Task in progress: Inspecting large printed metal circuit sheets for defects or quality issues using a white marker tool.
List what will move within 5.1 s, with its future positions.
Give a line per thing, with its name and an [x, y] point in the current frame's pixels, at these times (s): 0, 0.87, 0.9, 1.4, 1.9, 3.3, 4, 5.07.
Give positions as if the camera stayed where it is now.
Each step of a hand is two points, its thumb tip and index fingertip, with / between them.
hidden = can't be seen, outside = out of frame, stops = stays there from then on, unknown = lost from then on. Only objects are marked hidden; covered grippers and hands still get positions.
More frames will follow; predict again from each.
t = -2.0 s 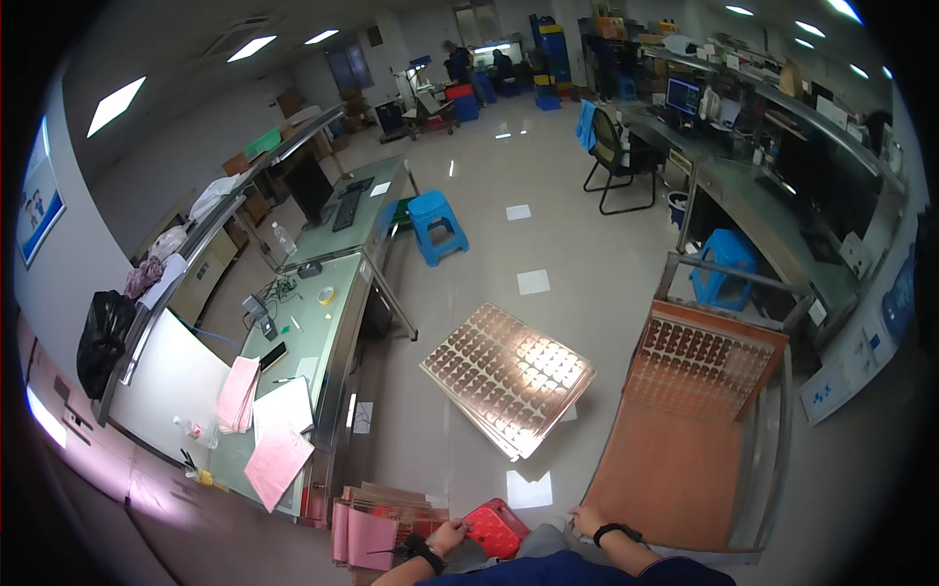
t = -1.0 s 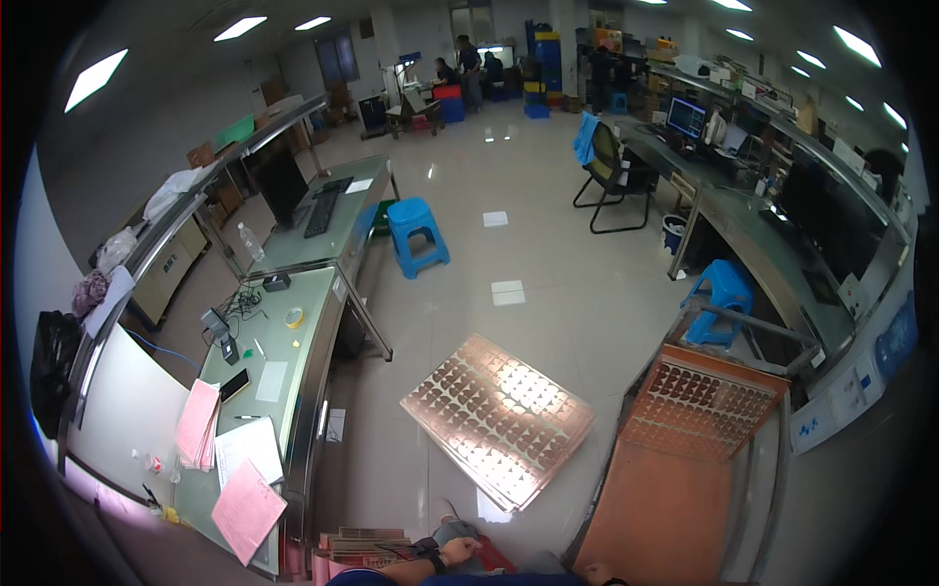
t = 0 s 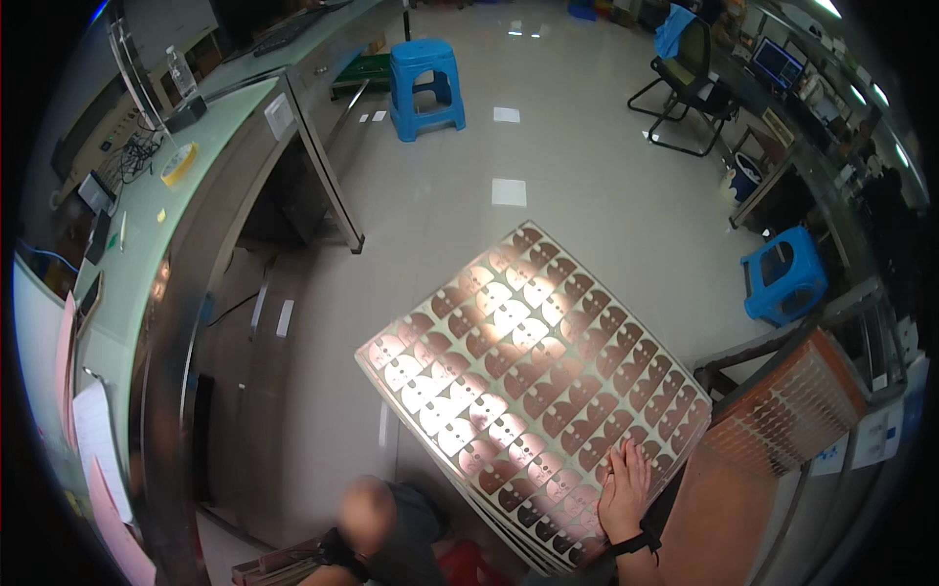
copper-patterned circuit sheet: [534, 384] [542, 412] [538, 421] [515, 492] [523, 494] [501, 515] stops
left hand: [387, 498]/[384, 491] [395, 526]/[396, 519] [400, 528]/[401, 519] [389, 527]/[386, 499] [388, 540]/[390, 527] [487, 538]/[493, 525] [488, 527]/[499, 516] outside
right hand: [612, 481]/[615, 454] [588, 493]/[595, 474] [580, 501]/[587, 482] [653, 538]/[661, 520] [650, 546]/[648, 527] outside outside [580, 549]/[591, 541]

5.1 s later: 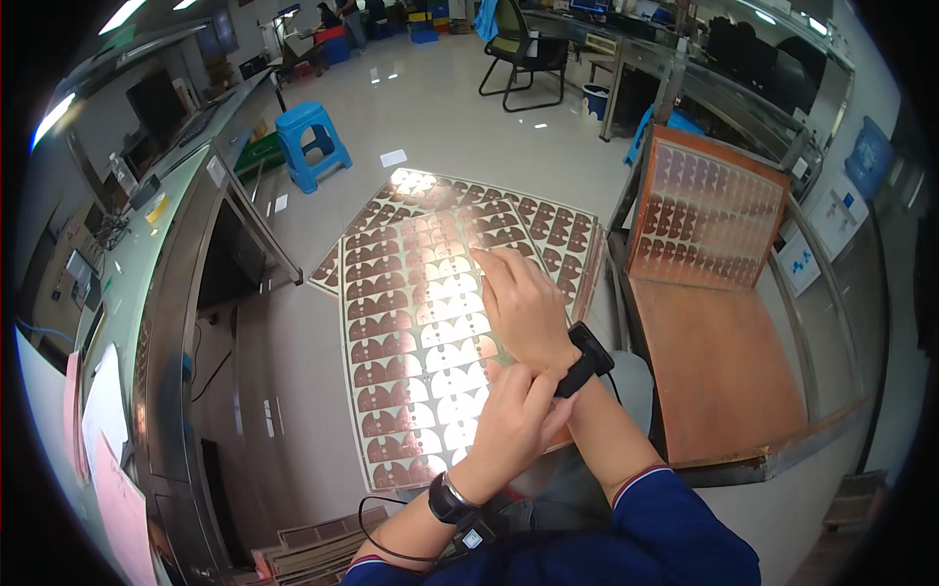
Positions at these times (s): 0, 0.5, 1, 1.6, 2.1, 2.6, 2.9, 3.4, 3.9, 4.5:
copper-patterned circuit sheet: [440, 344] [440, 344] [440, 344] [458, 337] [471, 316] [475, 227] [461, 250] [451, 306] [460, 362] [453, 331]
left hand: [568, 400]/[558, 372] [556, 387]/[556, 363] [470, 409]/[474, 391] [362, 429]/[371, 439] [351, 424]/[363, 431] [375, 386]/[389, 362] [354, 386]/[353, 371] [299, 401]/[299, 391] [275, 343]/[274, 326] [320, 377]/[334, 362]
right hand: [493, 282]/[485, 255] [501, 252]/[498, 228] [575, 274]/[564, 261] [599, 351]/[596, 341] [599, 361]/[587, 361] [561, 345]/[551, 322] [679, 295]/[659, 274] [664, 302]/[653, 285] [692, 239]/[681, 239] [648, 305]/[644, 317]

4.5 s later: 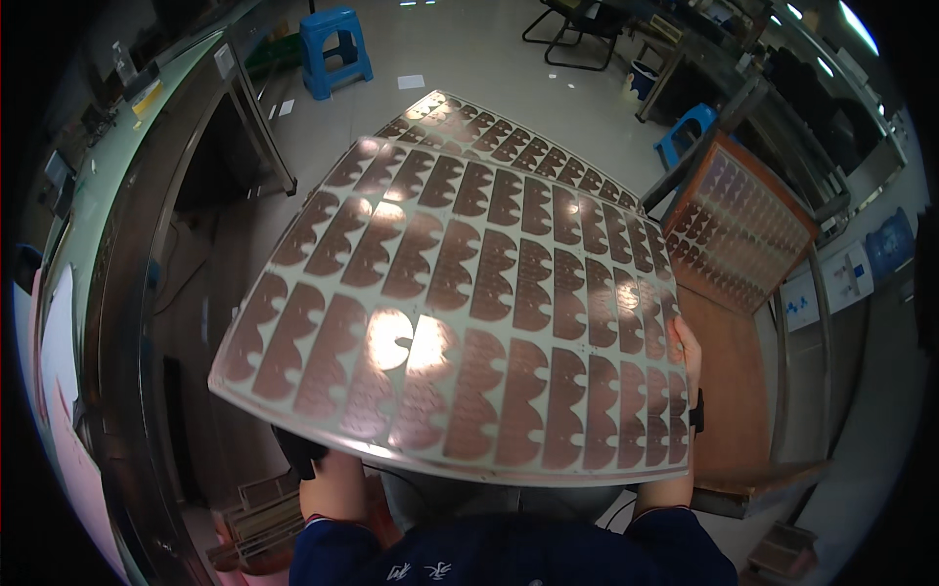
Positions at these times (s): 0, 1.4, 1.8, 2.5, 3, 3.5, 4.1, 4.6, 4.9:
copper-patterned circuit sheet: [477, 300] [502, 285] [512, 285] [511, 242] [512, 234] [530, 184] [776, 249] [729, 324] [742, 247]
left hand: [306, 327]/[325, 311] [352, 378]/[369, 381] [352, 377]/[366, 392] [333, 380]/[355, 390] [336, 378]/[353, 389] [338, 344]/[365, 350] [424, 290]/[438, 286] [408, 303]/[418, 305] [414, 319]/[424, 319]
right hand: [675, 317]/[669, 327] [661, 352]/[642, 339] [660, 353]/[643, 337] [650, 364]/[634, 359] [647, 366]/[634, 367] [562, 415]/[553, 370] [722, 356]/[725, 337] [693, 315]/[686, 317] [695, 245]/[710, 249]

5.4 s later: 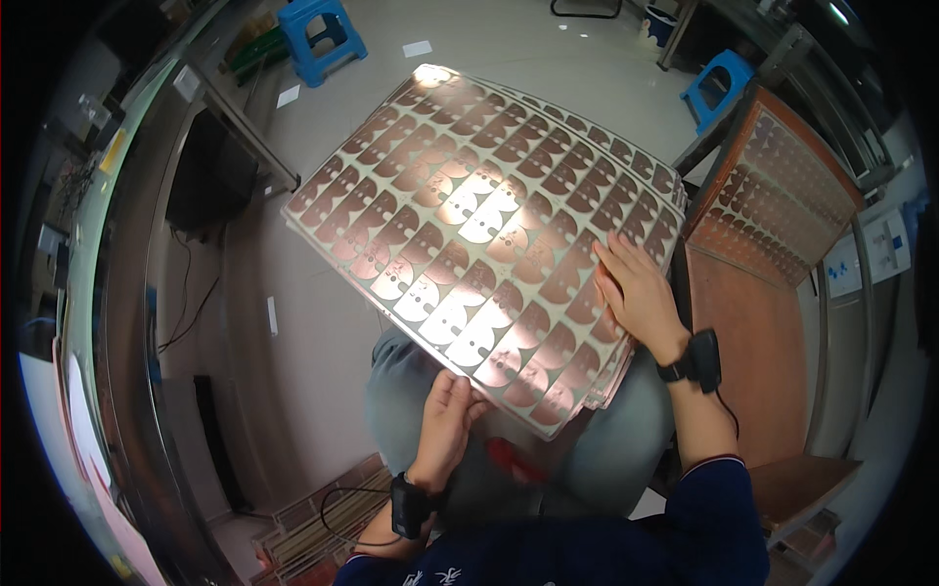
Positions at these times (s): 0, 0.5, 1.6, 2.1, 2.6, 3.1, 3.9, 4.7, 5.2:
copper-patterned circuit sheet: [481, 242] [486, 308] [528, 252] [505, 320] [523, 322] [528, 306] [516, 310] [494, 333] [513, 266]
left hand: [462, 380]/[473, 365] [381, 413]/[393, 398] [402, 428]/[410, 391] [339, 406]/[349, 394] [338, 407]/[347, 399] [326, 405]/[338, 397] [296, 383]/[307, 380] [298, 359]/[288, 318] [432, 417]/[466, 381]
right hand: [607, 280]/[604, 251] [700, 327]/[695, 305] [669, 371]/[661, 346] [747, 362]/[741, 334] [755, 375]/[750, 344] [751, 375]/[743, 346] [771, 336]/[765, 320] [717, 346]/[716, 318] [679, 357]/[685, 330]

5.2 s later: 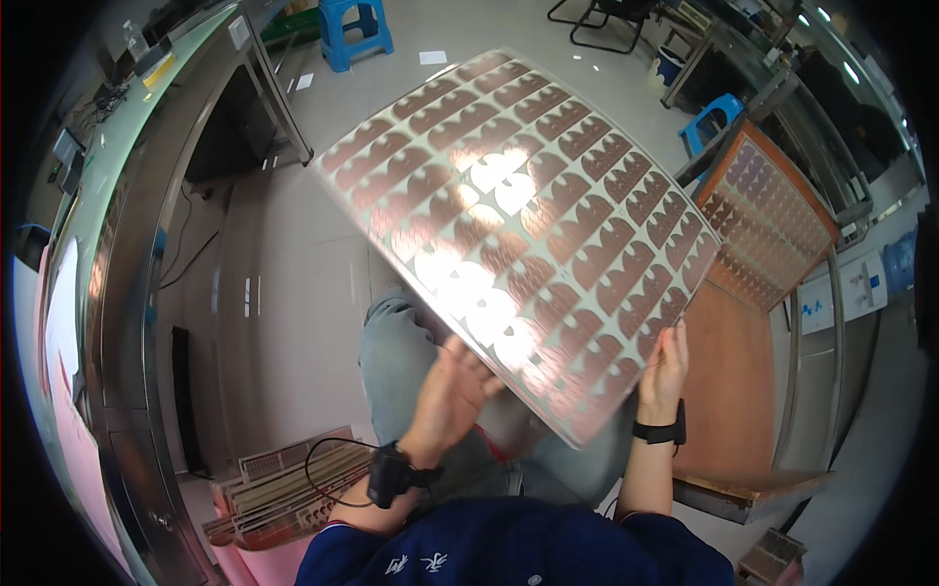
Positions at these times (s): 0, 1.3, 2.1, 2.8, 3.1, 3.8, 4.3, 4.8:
copper-patterned circuit sheet: [525, 234] [504, 262] stops
left hand: [449, 346]/[480, 321] [353, 351]/[352, 326] [422, 338]/[422, 310] [384, 340]/[378, 302] [445, 361]/[447, 324] [553, 382]/[577, 378] [575, 392]/[596, 395] [531, 342]/[550, 337]
right hand: [668, 328]/[672, 307] [647, 339]/[649, 316] [434, 501]/[433, 485] [433, 505]/[433, 488] [435, 512]/[429, 486] [473, 517]/[454, 489] [460, 525]/[419, 461] [450, 502]/[455, 436]

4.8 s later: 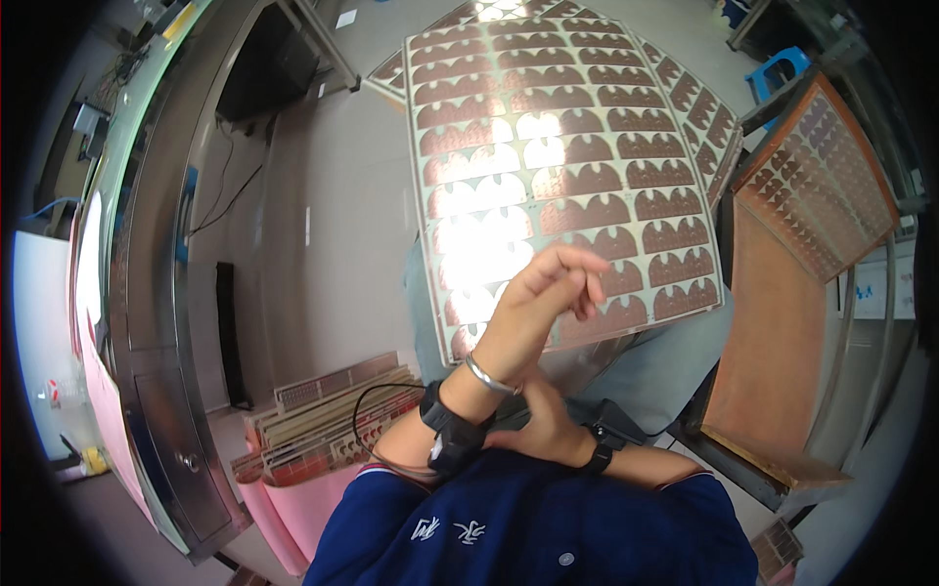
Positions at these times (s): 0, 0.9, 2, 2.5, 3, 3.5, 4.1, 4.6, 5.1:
copper-patterned circuit sheet: [558, 176] [558, 176] [560, 188] [573, 195] [581, 196] [569, 187] [587, 158] [585, 93] [547, 171]
left hand: [582, 276]/[603, 271] [563, 282]/[584, 270] [453, 293]/[454, 281] [401, 287]/[410, 269] [396, 286]/[411, 271] [402, 284]/[412, 275] [364, 279]/[377, 254] [360, 263]/[384, 241] [307, 275]/[311, 266]
right hand: [479, 445]/[492, 373] [450, 427]/[468, 411] [728, 269]/[738, 252] [746, 286]/[748, 267] [756, 302]/[760, 280] [739, 301]/[743, 279] [755, 253]/[740, 234] [707, 248]/[702, 223] [796, 295]/[787, 258]

